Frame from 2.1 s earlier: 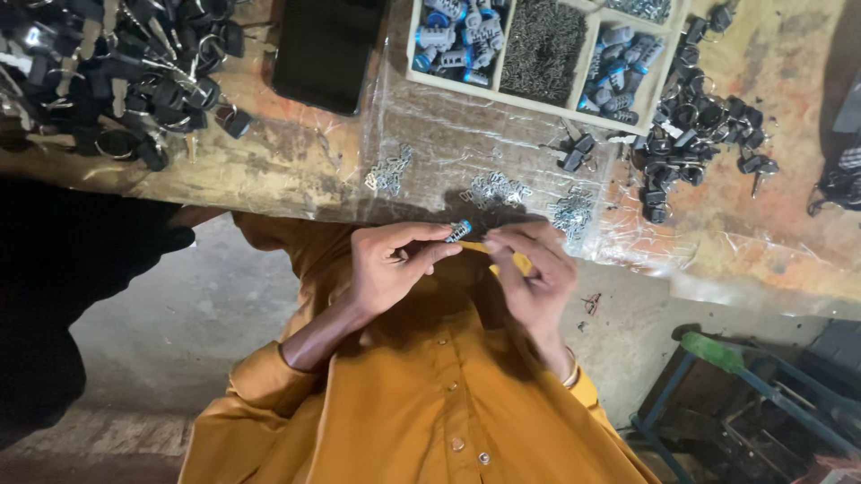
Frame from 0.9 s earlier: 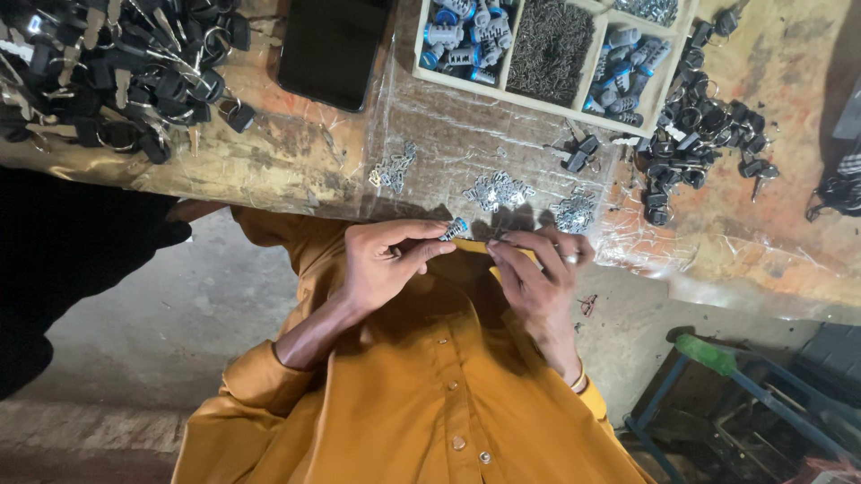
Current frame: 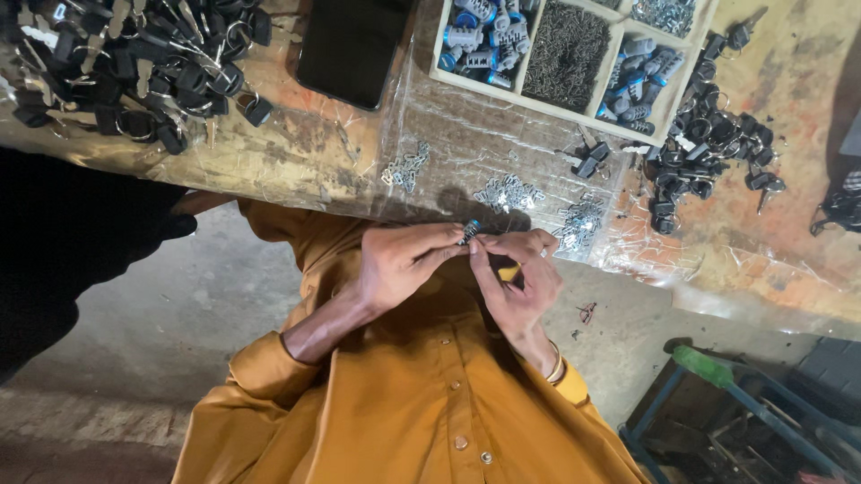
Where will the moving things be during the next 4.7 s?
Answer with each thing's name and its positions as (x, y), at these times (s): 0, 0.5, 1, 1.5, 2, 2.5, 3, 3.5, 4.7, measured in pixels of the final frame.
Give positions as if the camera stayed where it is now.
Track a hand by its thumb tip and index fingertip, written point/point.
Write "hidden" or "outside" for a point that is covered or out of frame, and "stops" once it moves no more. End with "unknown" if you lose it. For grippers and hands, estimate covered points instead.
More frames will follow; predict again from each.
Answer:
blue-capped lock cylinder: (470, 233) (465, 235) (465, 234) (462, 236) (444, 229) (449, 228) (457, 244) (461, 246) (502, 264)
black-headed keys on a ring: (591, 159) (591, 159) (591, 159) (591, 159) (591, 159) (591, 159) (591, 159) hidden (520, 263)
left hand: (457, 251)/(456, 232) (453, 251)/(450, 233) (454, 251)/(452, 231) (443, 252)/(445, 240) (430, 244)/(430, 225) (443, 246)/(436, 227) (445, 265)/(448, 248) (459, 257)/(461, 237) (479, 263)/(425, 252)
right hand: (475, 247)/(487, 246) (488, 256)/(498, 251) (476, 249)/(487, 241) (464, 257)/(465, 242) (471, 251)/(476, 236) (465, 243)/(466, 231) (457, 258)/(469, 234) (581, 174)/(604, 148) (505, 257)/(522, 254)

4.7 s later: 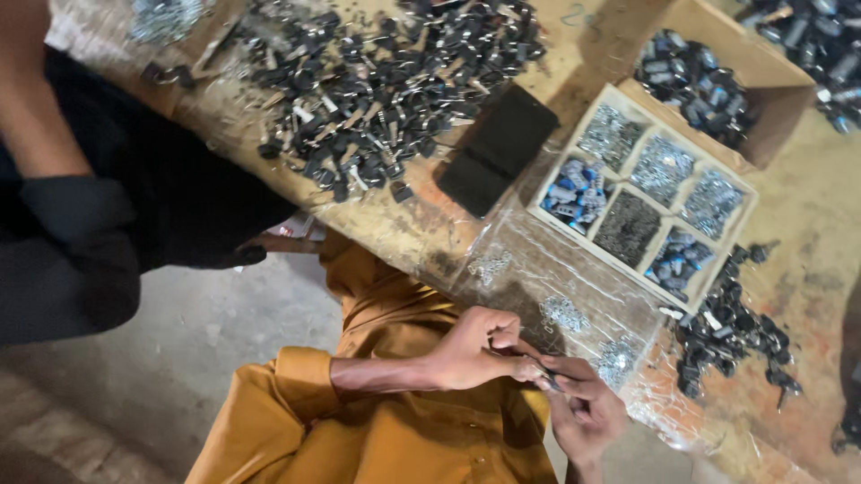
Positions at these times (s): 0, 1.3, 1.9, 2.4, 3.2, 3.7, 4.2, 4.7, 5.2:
blue-capped lock cylinder: (545, 378) (524, 342) (523, 359) (519, 349) hidden hidden hidden hidden hidden
black-headed keys on a ring: (558, 386) (546, 356) (543, 357) (541, 357) hidden hidden hidden hidden hidden
black-headed keys on a ring: hidden hidden hidden hidden hidden hidden (751, 384) (715, 358) (680, 332)
left hand: (528, 368)/(488, 342) (518, 340)/(477, 319) (514, 348)/(473, 326) (511, 340)/(469, 323) (505, 407)/(491, 385) (510, 358)/(507, 344) (608, 287)/(621, 284) (657, 277)/(659, 272) (628, 228)/(642, 217)
right hand: (545, 377)/(562, 378) (533, 357)/(548, 356) (541, 369)/(552, 369) (550, 372)/(549, 359) (833, 170)/(842, 153) (740, 292)/(754, 295) (723, 353)/(739, 372) (637, 325)/(652, 316) (633, 261)/(647, 250)

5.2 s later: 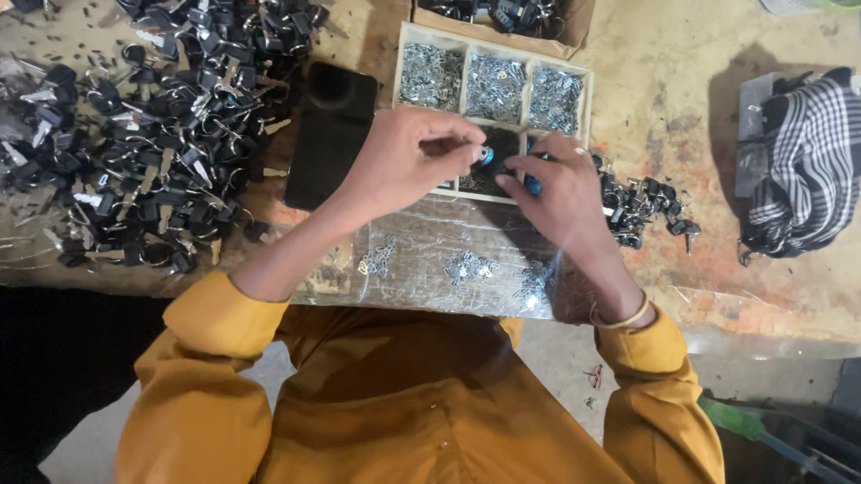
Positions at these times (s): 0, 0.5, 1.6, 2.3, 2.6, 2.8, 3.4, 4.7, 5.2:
black-headed keys on a ring: (570, 226) (531, 218) stops
left hand: (475, 156)/(483, 139) (478, 169)/(482, 145) (475, 176)/(476, 156) (477, 175)/(477, 157) (479, 177)/(477, 160) (481, 179)/(479, 161) (481, 180)/(480, 162) (474, 171)/(475, 151) (474, 174)/(473, 158)
right hand: (504, 181)/(510, 165) (508, 160)/(506, 148) (492, 165)/(491, 153) (507, 161)/(513, 149) (499, 171)/(491, 161) (495, 171)/(487, 161) (492, 176)/(485, 166) (506, 160)/(508, 150) (493, 165)/(487, 155)

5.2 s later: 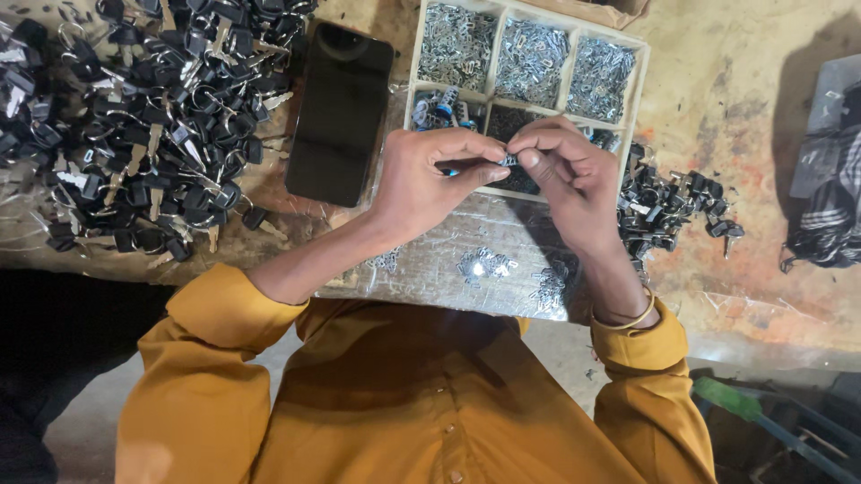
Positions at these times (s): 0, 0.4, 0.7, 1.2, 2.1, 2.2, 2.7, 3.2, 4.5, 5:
blue-capped lock cylinder: (509, 160) (515, 153) (515, 152) (512, 157) (515, 154) (515, 155) (514, 155) (514, 153) (459, 304) (460, 302)
left hand: (499, 170)/(500, 152) (499, 167)/(500, 149) (500, 166)/(500, 149) (500, 167)/(501, 152) (500, 167)/(500, 151) (499, 167)/(500, 151) (500, 168)/(501, 152) (497, 165)/(500, 149) (451, 317)/(447, 301) (447, 319)/(449, 307)
right hand: (522, 159)/(516, 149) (533, 149)/(528, 131) (527, 160)/(528, 144) (528, 153)/(528, 142) (528, 155)/(533, 146) (533, 146)/(542, 142) (531, 152)/(533, 142) (563, 159)/(556, 132) (476, 313)/(479, 308) (468, 315)/(475, 306)

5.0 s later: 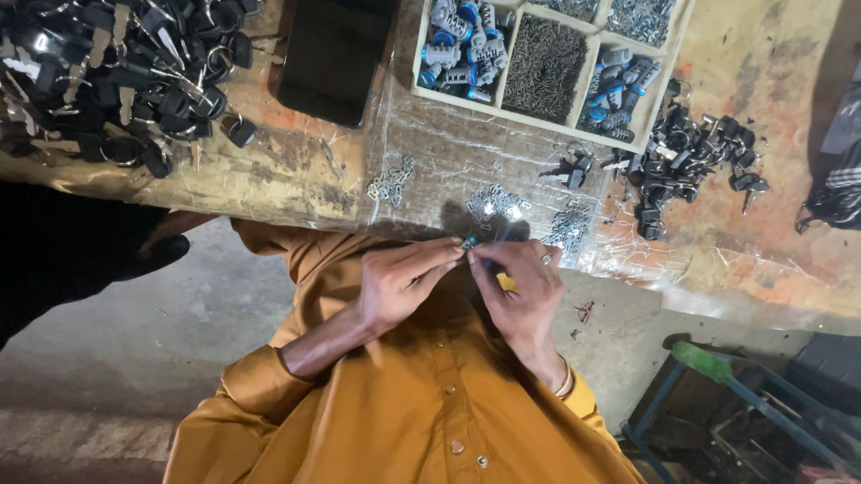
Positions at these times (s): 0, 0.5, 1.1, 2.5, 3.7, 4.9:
blue-capped lock cylinder: (467, 245) (460, 242) (463, 240) (459, 240) (465, 244) (482, 272)
left hand: (452, 262)/(455, 249) (449, 258)/(447, 239) (446, 260)/(449, 245) (446, 259)/(446, 246) (455, 260)/(451, 242) (468, 287)/(469, 271)
right hand: (474, 259)/(483, 248) (475, 270)/(478, 263) (465, 255)/(477, 243) (472, 256)/(475, 244) (485, 254)/(489, 247) (506, 283)/(513, 267)

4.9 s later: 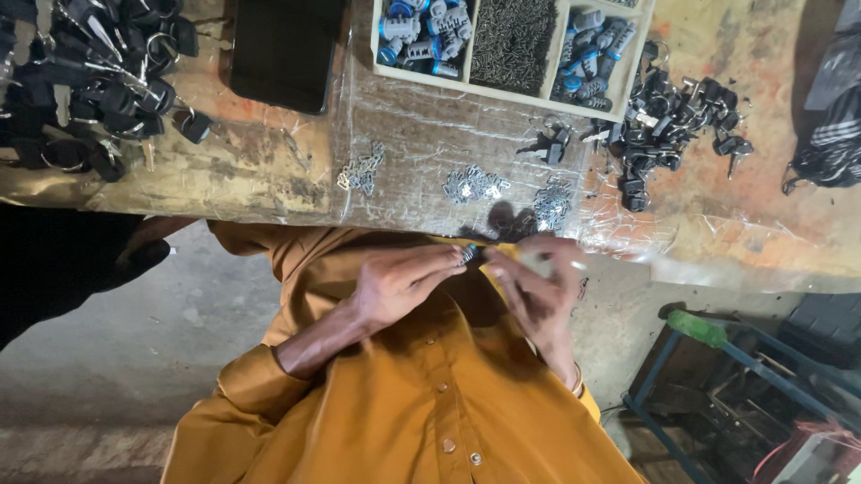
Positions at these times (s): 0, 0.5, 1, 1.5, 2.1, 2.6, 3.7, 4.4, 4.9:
blue-capped lock cylinder: (467, 254) (449, 231) (454, 229) (456, 233) (448, 229) (450, 226) (448, 245) (437, 235) (510, 253)
black-headed keys on a ring: (552, 142) (552, 142) (552, 142) (552, 142) (552, 142) (552, 142) (563, 163) (500, 236) hidden
left hand: (454, 271)/(453, 255) (440, 247)/(434, 230) (430, 249)/(438, 234) (438, 252)/(442, 239) (438, 245)/(434, 226) (438, 243)/(435, 224) (449, 254)/(450, 233) (445, 243)/(442, 228) (459, 244)/(450, 218)
right hand: (492, 264)/(497, 247) (483, 252)/(485, 247) (457, 248)/(476, 232) (464, 256)/(461, 244) (483, 257)/(487, 252) (463, 241)/(477, 229) (557, 174)/(572, 154) (483, 238)/(487, 221) (561, 238)/(537, 228)

